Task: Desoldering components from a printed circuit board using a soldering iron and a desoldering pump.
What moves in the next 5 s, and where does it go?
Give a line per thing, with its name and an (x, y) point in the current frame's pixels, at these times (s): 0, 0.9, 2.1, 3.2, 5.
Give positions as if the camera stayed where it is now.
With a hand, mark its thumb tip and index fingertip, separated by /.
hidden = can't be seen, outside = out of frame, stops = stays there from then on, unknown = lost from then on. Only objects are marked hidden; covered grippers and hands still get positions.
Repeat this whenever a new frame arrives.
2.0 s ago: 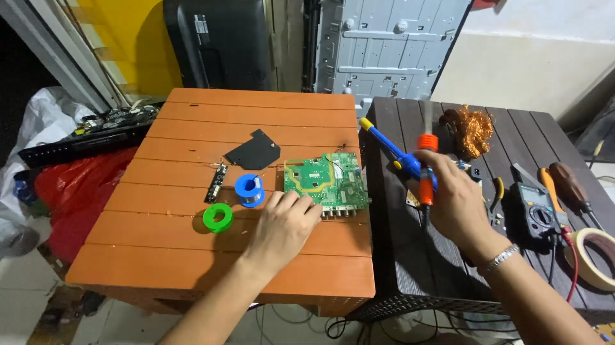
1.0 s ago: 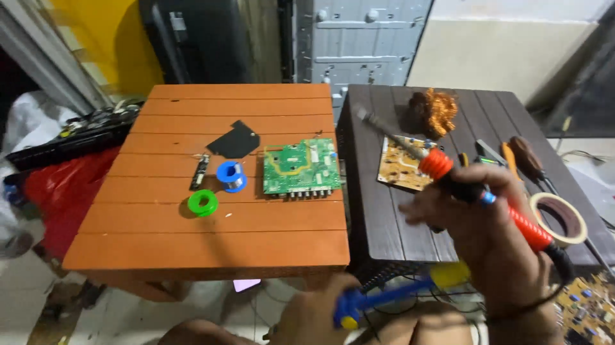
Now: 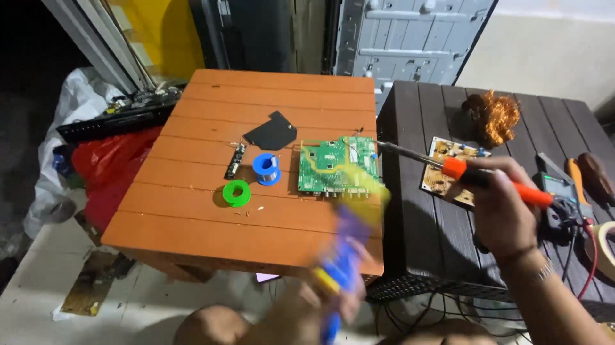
orange soldering iron: (466, 172) (415, 187) (410, 203) (410, 201) (450, 246)
blue and yellow desoldering pump: (339, 268) (258, 105) (261, 105) (263, 108) hidden
left hand: (324, 262)/(363, 255) (243, 108)/(268, 94) (246, 112)/(271, 98) (248, 117)/(276, 99) unknown
right hand: (489, 173)/(473, 169) (433, 183)/(419, 183) (422, 210)/(414, 202) (425, 205)/(416, 197) (484, 275)/(455, 249)

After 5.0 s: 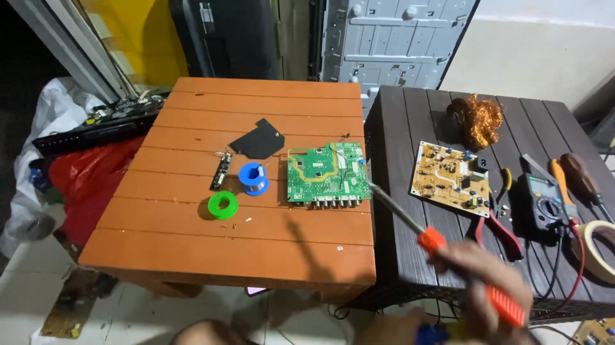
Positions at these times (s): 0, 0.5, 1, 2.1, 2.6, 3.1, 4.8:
orange soldering iron: (440, 251) (403, 208) (399, 213) (400, 215) (400, 213) (401, 214) (494, 241)
blue and yellow desoldering pump: hidden (238, 98) (247, 107) (249, 109) (250, 110) (253, 114) (398, 341)
right hand: (474, 280)/(445, 255) (419, 219)/(408, 205) (414, 223)/(404, 209) (417, 223)/(405, 210) (416, 218)/(404, 205) (416, 220)/(405, 207) (512, 261)/(486, 255)

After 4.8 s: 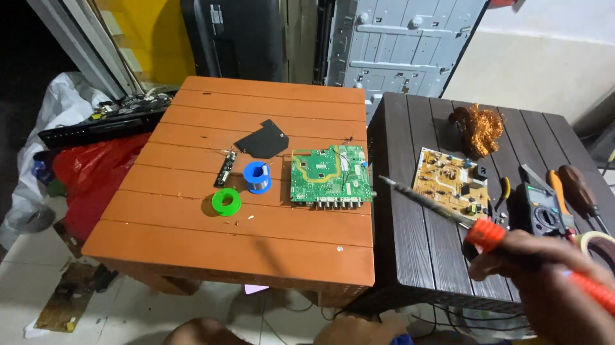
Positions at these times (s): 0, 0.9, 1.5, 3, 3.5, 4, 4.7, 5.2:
orange soldering iron: (500, 242) (414, 201) (401, 210) (401, 209) (422, 203) (510, 184) (488, 193) (418, 202)
blue and yellow desoldering pump: (401, 340) (252, 124) (254, 108) (258, 112) (236, 113) (407, 327) (401, 318) (255, 96)
left hand: outside/(404, 332) (243, 141)/(290, 153) (243, 113)/(266, 98) (247, 123)/(271, 105) (217, 123)/(249, 100) outside/(403, 314) (404, 316)/(402, 301) (236, 96)/(267, 85)
right hand: (517, 262)/(492, 256) (433, 205)/(419, 196) (418, 213)/(407, 203) (418, 211)/(405, 204) (442, 207)/(427, 197) (531, 185)/(510, 186) (534, 215)/(473, 201) (437, 205)/(422, 195)

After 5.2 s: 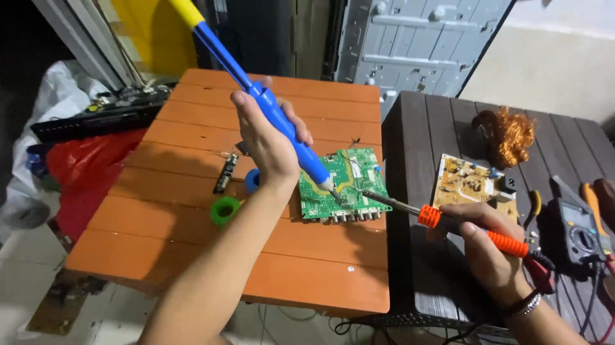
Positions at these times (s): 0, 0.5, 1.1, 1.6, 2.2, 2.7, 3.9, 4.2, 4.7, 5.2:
orange soldering iron: (440, 220) (424, 232) (426, 222) (428, 221) (427, 223) stops
blue and yellow desoldering pump: (259, 95) (272, 105) stops
left hand: (238, 95)/(274, 82) (254, 113)/(287, 93) stops
right hand: (464, 227)/(445, 213) (452, 237)/(434, 222) (449, 223)/(429, 215) (452, 219)/(433, 214) (452, 224)/(433, 215) (454, 222)/(435, 214) (449, 231)/(433, 220) stops

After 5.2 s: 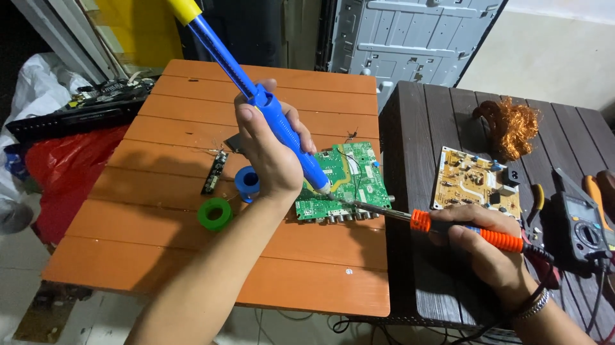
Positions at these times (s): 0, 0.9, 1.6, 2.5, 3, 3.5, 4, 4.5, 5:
orange soldering iron: (431, 224) (429, 229) (429, 229) (444, 181) (510, 170) (512, 171) (401, 147) (400, 155) (398, 157)
blue and yellow desoldering pump: (261, 98) (259, 99) (285, 124) (295, 116) (473, 153) (483, 159) (474, 146) stops
blue solder wire spool: (248, 183) (248, 183) (248, 183) (248, 183) (260, 189) (270, 182) (343, 174) (353, 187) (335, 173)
left hand: (241, 108)/(277, 88) (238, 112)/(275, 88) (276, 145)/(300, 108) (267, 124)/(307, 94) (288, 186)/(264, 145) (279, 182)/(273, 159) (349, 176)/(353, 146) (359, 191)/(357, 159) (347, 163)/(324, 156)
right hand: (454, 230)/(436, 218) (450, 238)/(435, 226) (449, 238)/(433, 226) (429, 215)/(429, 187) (512, 212)/(492, 166) (482, 194)/(490, 177) (390, 164)/(390, 154) (389, 173)/(392, 164) (358, 198)/(382, 167)

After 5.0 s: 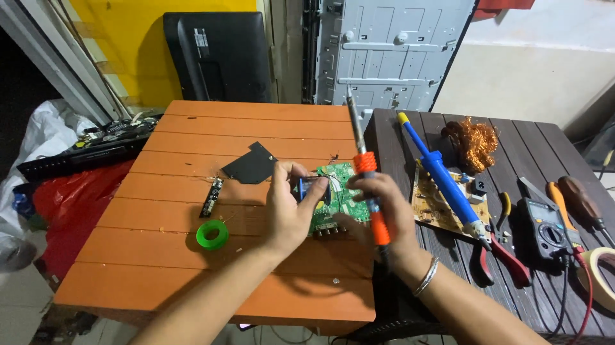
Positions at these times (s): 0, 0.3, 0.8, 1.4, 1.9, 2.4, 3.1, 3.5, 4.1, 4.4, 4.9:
orange soldering iron: (367, 174) (355, 183) (371, 177) (407, 162) (436, 159) (414, 201) (405, 214) (404, 214) (402, 229) stops
blue solder wire spool: (314, 191) (318, 195) (318, 190) (324, 214) (264, 184) (263, 203) stops
left hand: (325, 182)/(306, 177) (337, 189)/(317, 184) (340, 196)/(310, 180) (332, 231)/(345, 218) (284, 187)/(286, 185) (278, 192)/(278, 200) (270, 196)/(268, 204) stops
right hand: (337, 212)/(354, 183) (341, 210)/(342, 194) (358, 192)/(359, 190) (386, 177)/(400, 171) (441, 170)/(434, 166) (431, 193)/(419, 198) (421, 202)/(412, 212) (420, 205)/(413, 214) (412, 228)/(405, 227) (412, 229)/(407, 225) (410, 232)/(404, 229)

